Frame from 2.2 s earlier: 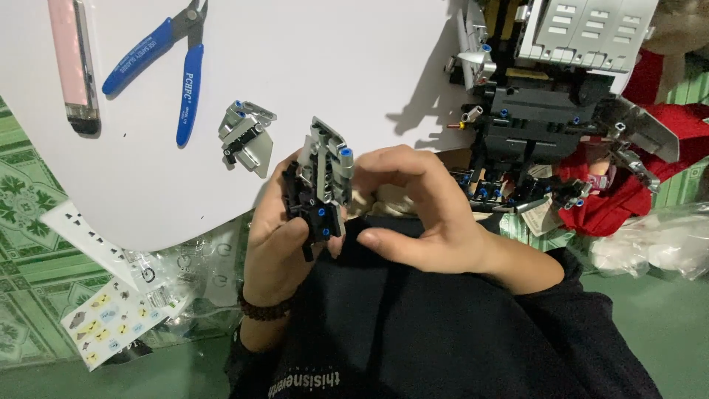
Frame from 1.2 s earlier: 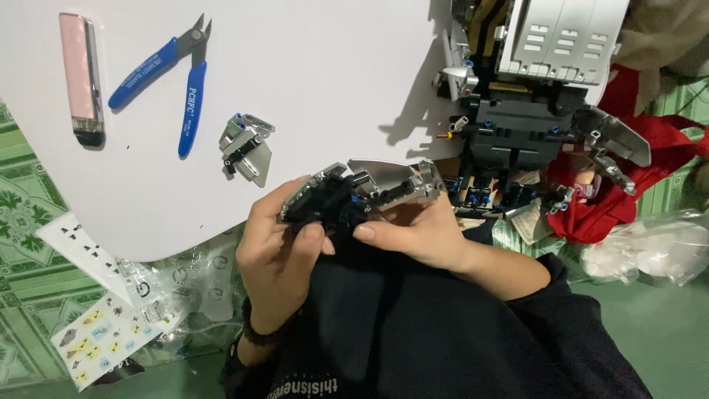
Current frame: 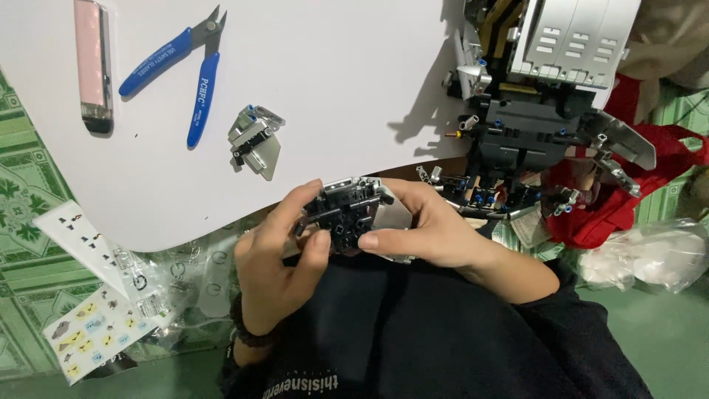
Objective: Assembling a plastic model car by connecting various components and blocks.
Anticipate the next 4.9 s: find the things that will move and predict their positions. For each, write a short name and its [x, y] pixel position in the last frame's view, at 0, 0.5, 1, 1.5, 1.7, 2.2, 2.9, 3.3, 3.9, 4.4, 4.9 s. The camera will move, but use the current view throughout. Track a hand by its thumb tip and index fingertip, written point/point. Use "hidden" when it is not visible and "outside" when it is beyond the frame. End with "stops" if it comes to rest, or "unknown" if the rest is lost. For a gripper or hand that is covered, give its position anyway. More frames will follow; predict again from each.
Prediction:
black and silver central block assembly: [345, 211] [345, 209] [345, 206] [378, 168] [375, 161] [373, 152] [361, 166] [378, 172] [383, 173] [382, 169] [380, 176]
silver panel wing with black beam: [256, 141] [256, 141] [256, 141] [256, 141] [256, 141] [245, 141] [351, 223] [313, 227] [293, 217] [330, 214] [329, 216]
silver panel wing with black block: [393, 222] [394, 222] [397, 215] [412, 212] [405, 205] [395, 203] [388, 226] [405, 223] [413, 222] stops
left hand: [323, 234]/[310, 184] [322, 236]/[308, 180] [332, 237]/[312, 176] [194, 189]/[164, 156] [222, 160]/[211, 136] [240, 164]/[221, 151] [332, 225]/[335, 178] [287, 237]/[281, 217] [307, 246]/[283, 215] [342, 226]/[334, 233] [328, 229]/[340, 242]
right hand: [370, 246]/[350, 217] [371, 243]/[356, 219] [366, 240]/[364, 218] [386, 215]/[385, 135] [390, 204]/[393, 136] [382, 195]/[389, 126] [383, 184]/[365, 149] [396, 200]/[383, 146] [396, 207]/[386, 151] [392, 206]/[385, 150] [389, 215]/[380, 158]

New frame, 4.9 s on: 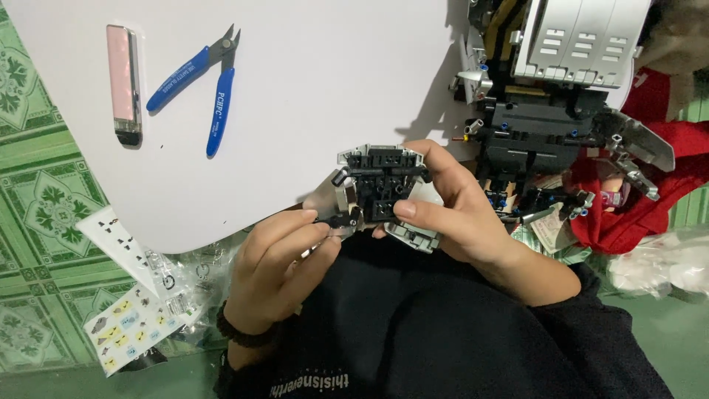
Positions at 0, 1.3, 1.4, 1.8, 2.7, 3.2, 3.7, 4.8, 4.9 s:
black and silver central block assembly: [381, 177] [378, 188] [379, 189] [379, 190] [379, 168] [381, 172] [378, 191] [378, 204] [377, 209]
silver panel wing with black beam: [330, 215] [328, 215] [328, 215] [327, 214] [317, 199] [313, 202] [313, 209] [327, 229] [324, 239]
silver panel wing with black block: [415, 225] [421, 215] [421, 215] [417, 218] [403, 221] [401, 217] [411, 212] [418, 212] [417, 214]
left hand: [333, 229]/[344, 241] [338, 236]/[341, 232] [339, 233]/[346, 230] [338, 228]/[342, 229] [350, 258]/[285, 171] [325, 220]/[330, 219] [339, 222]/[326, 234] [348, 246]/[321, 220] [347, 255]/[321, 226]
right hand: [389, 214]/[382, 160] [394, 222]/[387, 156] [393, 224]/[383, 156] [390, 229]/[382, 159] [392, 205]/[399, 136] [389, 209]/[402, 136] [386, 224]/[390, 158] [395, 234]/[397, 180] [396, 239]/[399, 185]

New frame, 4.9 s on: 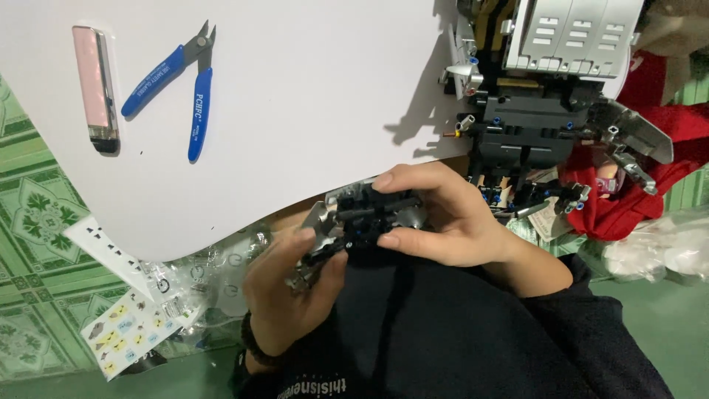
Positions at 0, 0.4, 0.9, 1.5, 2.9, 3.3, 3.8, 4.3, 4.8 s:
black and silver central block assembly: [368, 211] [371, 216] [372, 219] [364, 209] [384, 226] [397, 229] [402, 237] [390, 239] [382, 230]
silver panel wing with black beam: [314, 244] [283, 267] [311, 274] [301, 245] [332, 240] [382, 277] [393, 287] [388, 297] [387, 282]
silver panel wing with black block: [409, 215] [409, 219] [411, 227] [413, 226] [412, 260] [428, 250] hidden hidden hidden
left hand: [339, 258]/[311, 230] [333, 263]/[339, 253] [359, 255]/[363, 249] [342, 232]/[344, 215] [356, 264]/[347, 235] [352, 285]/[367, 264] [364, 299]/[367, 275] [356, 278]/[379, 263] [375, 282]/[391, 261]
right hand: [389, 240]/[389, 186] [393, 251]/[393, 199] [394, 266]/[391, 200] [375, 254]/[363, 187] [395, 271]/[359, 212] [418, 274]/[380, 217] [397, 287]/[382, 227] [392, 272]/[372, 224] [389, 259]/[370, 214]

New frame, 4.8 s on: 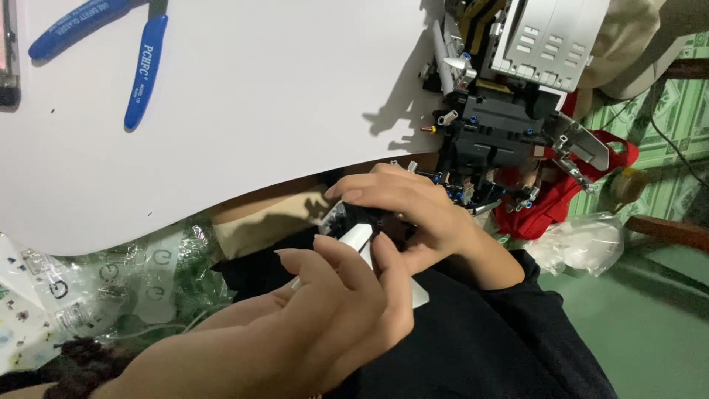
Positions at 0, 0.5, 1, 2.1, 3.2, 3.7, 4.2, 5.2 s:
black and silver central block assembly: [357, 217] [360, 216] [263, 214] [281, 113] stops
silver panel wing with black beam: [371, 266] [345, 243] [181, 187] [147, 114] [195, 132] stops
silver panel wing with black block: hidden [363, 263] [335, 247] [397, 302] [382, 267] [380, 266] [379, 282] [415, 307]
small black connector with blue pin: hidden hidden hidden hidden hidden hidden [305, 275] [357, 293]
left hand: [357, 267]/[378, 243] [325, 251]/[325, 231] [266, 224]/[254, 194] [198, 113]/[80, 99] [324, 195]/[330, 198] [306, 209]/[300, 209] [341, 268]/[343, 259] [350, 305]/[356, 298]
right hand: [363, 246]/[350, 197] [356, 242]/[340, 199] [328, 221]/[316, 183] [383, 310]/[352, 292] [367, 271]/[351, 243] [363, 271]/[349, 247] [360, 281]/[353, 256] [394, 288]/[396, 272]

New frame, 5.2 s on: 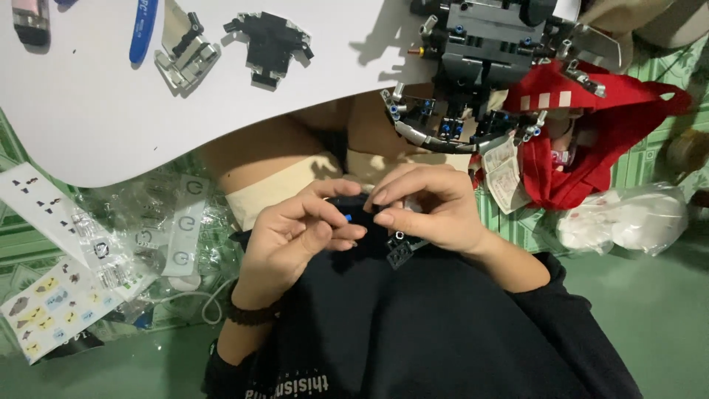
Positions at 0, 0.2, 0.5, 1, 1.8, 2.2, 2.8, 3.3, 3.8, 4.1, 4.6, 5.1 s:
silver panel wing with black block: [401, 235] [396, 240] [391, 245] [384, 239] [390, 239] [393, 237] [389, 238] [399, 238] [392, 233] [378, 235] [405, 221] [327, 169]
small black connector with blue pin: [342, 218] [342, 219] [353, 222] [353, 214] [353, 214] [357, 218] [352, 215] [359, 213] [324, 201] [326, 211] [354, 237] hidden
left hand: [336, 228]/[342, 225] [334, 220]/[336, 203] [333, 216]/[324, 182] [358, 225]/[343, 221] [350, 226]/[325, 189] [351, 230]/[328, 196] [354, 225]/[336, 207] [360, 217]/[360, 208] [333, 206]/[334, 193] [354, 206]/[356, 202] [373, 237]/[380, 240] [308, 174]/[318, 174]
right hand: [381, 219]/[381, 200] [372, 221]/[370, 205] [367, 225]/[370, 209] [370, 218]/[364, 213] [373, 212]/[368, 207] [376, 217]/[371, 214] [373, 211]/[365, 206] [372, 215]/[368, 199] [366, 209]/[363, 193] [359, 207]/[350, 194] [422, 214]/[393, 182] [354, 180]/[342, 179]

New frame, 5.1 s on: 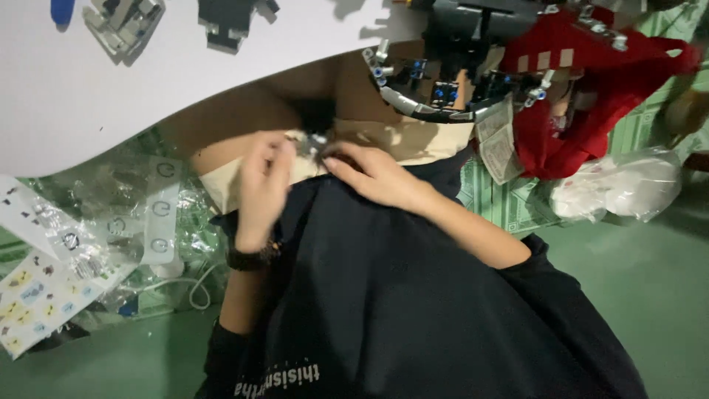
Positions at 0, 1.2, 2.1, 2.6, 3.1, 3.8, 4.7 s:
silver panel wing with black block: [314, 149] hidden [343, 139] [341, 174] [339, 211] [358, 171] [355, 159]
small black connector with blue pin: hidden [253, 137] [291, 203] [290, 176] [290, 188] [312, 209] [287, 181]
left hand: [293, 154]/[305, 154] [249, 132]/[260, 136] [284, 198]/[295, 186] [290, 186]/[291, 174] [294, 200]/[300, 188] [310, 206]/[326, 209] [288, 180]/[299, 181]
right hand: [343, 160]/[331, 158] [329, 99]/[326, 85] [348, 157]/[359, 91] [342, 201]/[327, 126] [357, 221]/[325, 179] [373, 170]/[374, 120] [343, 185]/[362, 114]

